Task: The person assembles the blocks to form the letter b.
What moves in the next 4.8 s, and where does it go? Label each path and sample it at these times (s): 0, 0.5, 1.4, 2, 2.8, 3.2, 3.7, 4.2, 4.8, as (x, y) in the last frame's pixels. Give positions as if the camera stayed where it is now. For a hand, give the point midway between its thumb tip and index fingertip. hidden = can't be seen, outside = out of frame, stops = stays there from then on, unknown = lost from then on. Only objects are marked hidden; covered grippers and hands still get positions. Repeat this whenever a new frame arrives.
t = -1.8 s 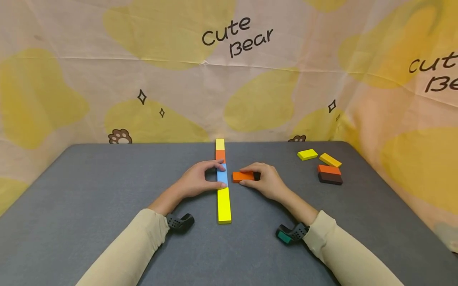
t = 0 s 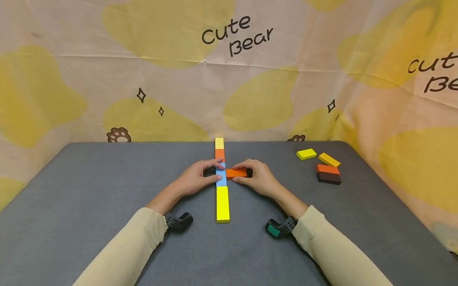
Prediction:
red-orange block: (328, 169) (328, 169) (328, 169) (328, 169) (328, 169) (325, 169) (325, 168) (322, 168) (315, 170)
right hand: (230, 174) (235, 168) (284, 148) (313, 155) (321, 164) (321, 166) (320, 167) (316, 166) (307, 170)

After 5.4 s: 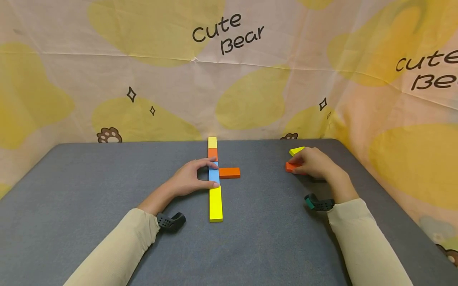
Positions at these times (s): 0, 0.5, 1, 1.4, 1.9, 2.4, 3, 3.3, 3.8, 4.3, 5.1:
red-orange block: (293, 167) (282, 168) (271, 170) (262, 173) (256, 175) (253, 177) (253, 177) (255, 176) stops
right hand: (287, 168) (278, 170) (266, 171) (256, 174) (250, 175) (245, 175) (249, 179) (251, 176) stops

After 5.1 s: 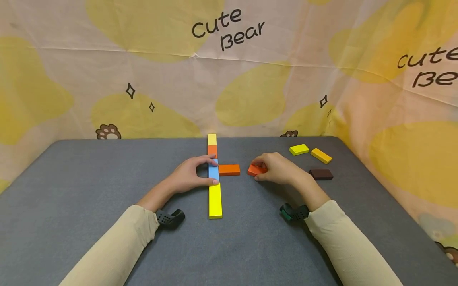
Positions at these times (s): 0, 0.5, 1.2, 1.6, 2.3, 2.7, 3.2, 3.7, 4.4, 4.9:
bright yellow block: (299, 149) (299, 149) (299, 149) (299, 149) (299, 149) (298, 150) (296, 151) (292, 153) (285, 160) (283, 168)
right hand: (251, 172) (257, 165) (286, 147) (294, 145) (296, 148) (292, 150) (293, 151) (288, 154) (278, 159) (276, 168)

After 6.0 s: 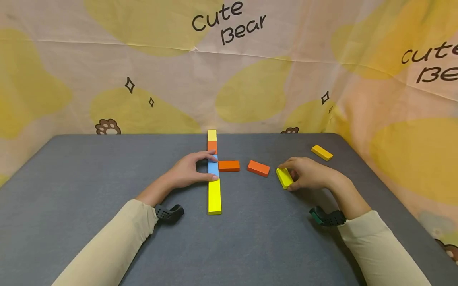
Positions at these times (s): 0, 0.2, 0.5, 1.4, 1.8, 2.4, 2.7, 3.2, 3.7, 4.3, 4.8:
bright yellow block: (285, 178) (284, 179) (282, 180) (280, 183) (280, 184) (280, 185) (280, 186) (277, 188) stops
right hand: (280, 180) (280, 181) (278, 182) (275, 187) (276, 187) (276, 188) (275, 189) (272, 191) (270, 188) (301, 164) (315, 167)

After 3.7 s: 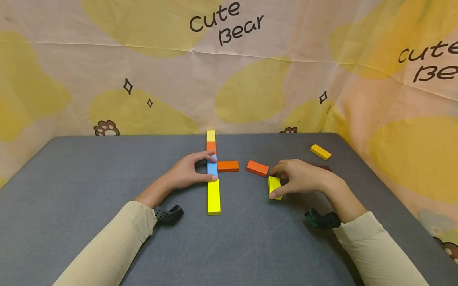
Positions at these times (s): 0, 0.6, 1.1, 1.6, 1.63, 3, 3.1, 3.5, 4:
dark brown block: (325, 168) (325, 168) (325, 168) (319, 170) (319, 170) (290, 166) (286, 167) (274, 174) (263, 185)
right hand: (268, 187) (299, 163) (313, 166) (313, 172) (313, 172) (285, 170) (282, 172) (268, 178) (257, 189)

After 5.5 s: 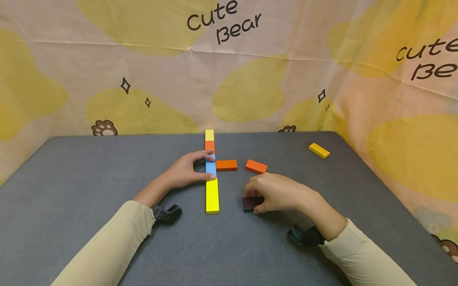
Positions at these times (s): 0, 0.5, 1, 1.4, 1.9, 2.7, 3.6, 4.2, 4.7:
golden yellow block: (319, 150) (319, 150) (319, 150) (319, 150) (319, 150) (317, 150) (309, 143) (273, 143) (248, 165)
right hand: (248, 208) (249, 192) (275, 162) (288, 154) (308, 150) (317, 152) (306, 142) (270, 144) (244, 167)

